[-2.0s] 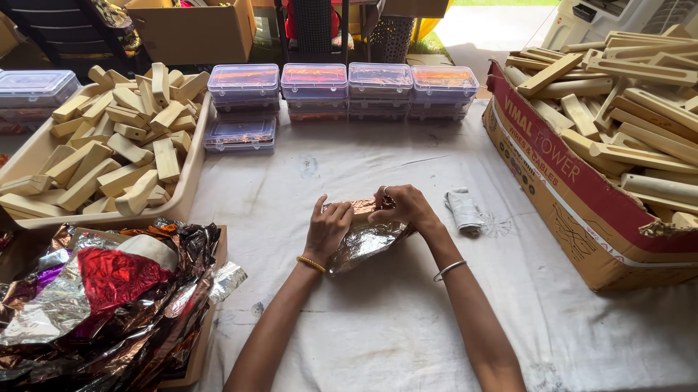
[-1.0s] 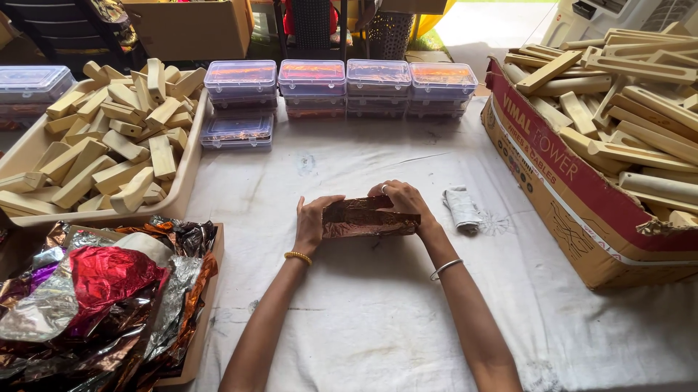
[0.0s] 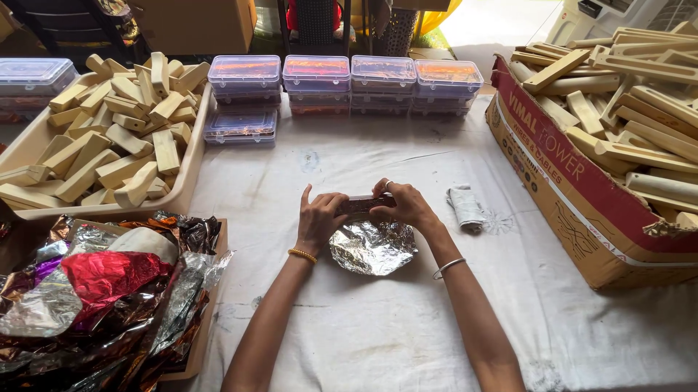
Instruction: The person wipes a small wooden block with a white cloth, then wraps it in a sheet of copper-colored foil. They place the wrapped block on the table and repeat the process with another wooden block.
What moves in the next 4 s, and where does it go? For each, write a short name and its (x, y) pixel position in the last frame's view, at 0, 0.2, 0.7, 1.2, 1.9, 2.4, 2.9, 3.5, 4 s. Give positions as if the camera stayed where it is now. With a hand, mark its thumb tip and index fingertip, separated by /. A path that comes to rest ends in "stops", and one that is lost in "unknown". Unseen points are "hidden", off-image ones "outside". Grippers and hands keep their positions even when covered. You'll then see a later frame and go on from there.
left hand: (347, 218)/(347, 198) (349, 220)/(346, 190) (353, 230)/(317, 175) (354, 217)/(348, 188) (337, 209)/(345, 190) (323, 201)/(341, 190) (326, 222)/(324, 186) (350, 228)/(348, 190) (344, 222)/(340, 186)

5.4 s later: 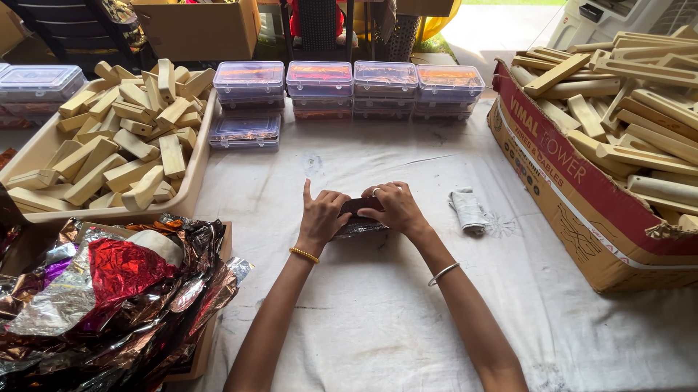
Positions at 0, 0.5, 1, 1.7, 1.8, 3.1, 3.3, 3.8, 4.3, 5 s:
wooden block in copper foil: (360, 212) (359, 212) (359, 213) (362, 210) (362, 211) (359, 212) (358, 213) (356, 216) (364, 213) (432, 175)
left hand: (349, 215)/(348, 200) (349, 223)/(347, 204) (356, 234)/(345, 184) (354, 216)/(352, 194) (354, 218)/(352, 194) (355, 219)/(351, 205) (354, 218)/(352, 205) (350, 233)/(349, 213) (355, 237)/(339, 182) (356, 240)/(331, 179)
right hand: (364, 216)/(366, 198) (366, 218)/(368, 198) (368, 215)/(363, 191) (367, 217)/(366, 198) (365, 215)/(366, 199) (366, 216)/(365, 200) (368, 216)/(365, 200) (370, 231)/(370, 210) (388, 225)/(384, 203) (431, 201)/(453, 181)

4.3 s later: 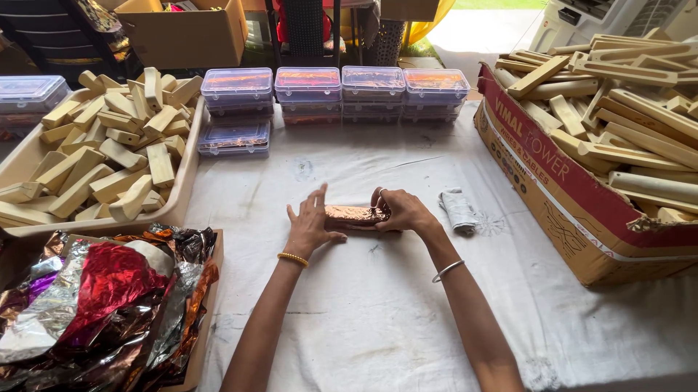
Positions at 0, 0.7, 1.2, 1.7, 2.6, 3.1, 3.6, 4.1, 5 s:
wooden block in copper foil: (354, 217) (420, 177) (430, 187) stops
left hand: (346, 241)/(328, 186) (347, 244)/(321, 184) (347, 245)/(331, 200) (346, 243)/(334, 212) (345, 244)/(334, 213) (345, 244)/(333, 213) (344, 238)/(331, 211) (370, 219)/(351, 204) (374, 217)/(357, 201)
right hand: (379, 228)/(374, 206) (421, 202)/(441, 182) (509, 137)/(525, 120) (612, 140)/(614, 130) (597, 139)/(613, 135) outside outside (659, 98)/(678, 75) (643, 90)/(638, 80)

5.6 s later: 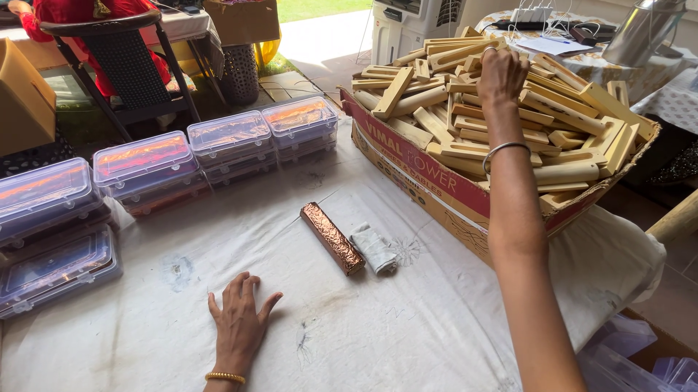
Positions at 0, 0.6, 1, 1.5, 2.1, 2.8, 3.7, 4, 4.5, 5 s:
slotted wooden block: hidden hidden hidden (487, 44) (495, 44) (467, 4) (272, 285) (266, 296) (259, 300) (250, 299)
slotted wooden block: hidden hidden hidden hidden (543, 64) (527, 48) (336, 252) (311, 255) (316, 239) (307, 247)
left hand: (283, 296)/(257, 282) (282, 299)/(256, 284) (282, 299)/(258, 286) (283, 298)/(260, 285) (284, 302)/(261, 284) (289, 294)/(264, 282) (272, 303)/(256, 293) (267, 315)/(247, 307) (262, 321)/(239, 314) (255, 319)/(225, 320)
right hand: (490, 69)/(492, 66) (505, 65)/(509, 53) (477, 63)/(481, 50) (492, 31)/(495, 24) (500, 53)/(512, 20) (486, 17)/(493, 0) (289, 270)/(293, 249) (301, 292)/(280, 288) (310, 278)/(311, 270) (369, 234)/(384, 224)

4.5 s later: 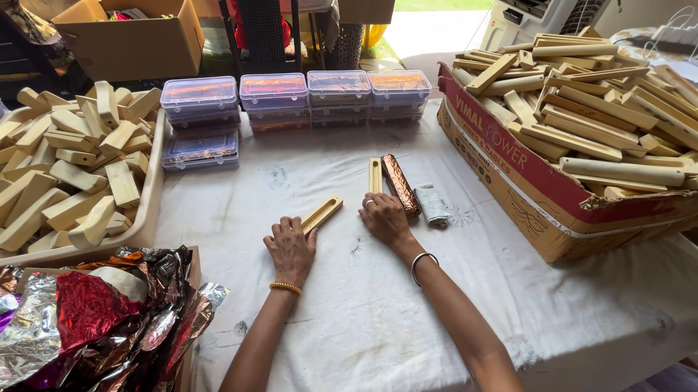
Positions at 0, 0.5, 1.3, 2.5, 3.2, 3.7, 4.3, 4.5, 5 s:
white cloth: (432, 204) (427, 202) (310, 221) (321, 219) (322, 231) (334, 213) stops
slotted wooden block: (316, 218) (309, 214) (327, 226) (309, 230) (308, 232) (311, 225) (311, 228) (315, 225) (318, 223)
right hand: (364, 210)/(366, 204) (424, 188)/(440, 184) (324, 238)/(318, 225) (327, 231)/(327, 218) (315, 236)/(326, 208) (335, 216)/(337, 211) (337, 228)/(322, 222) (346, 221)/(335, 211) (345, 219)/(335, 211)

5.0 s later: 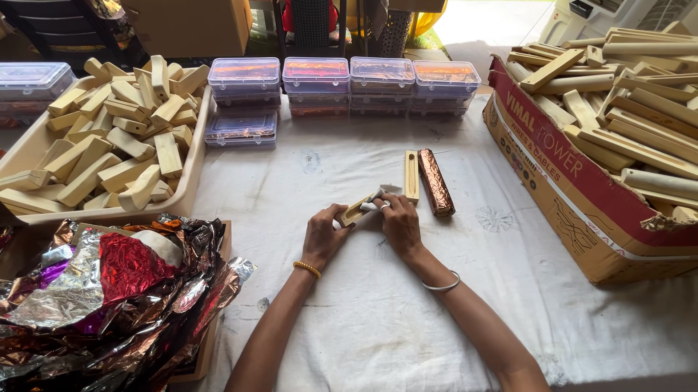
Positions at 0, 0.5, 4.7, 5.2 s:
right hand: (387, 207)/(379, 198) (389, 205)/(381, 196) (387, 208)/(371, 196) (376, 215)/(366, 200)

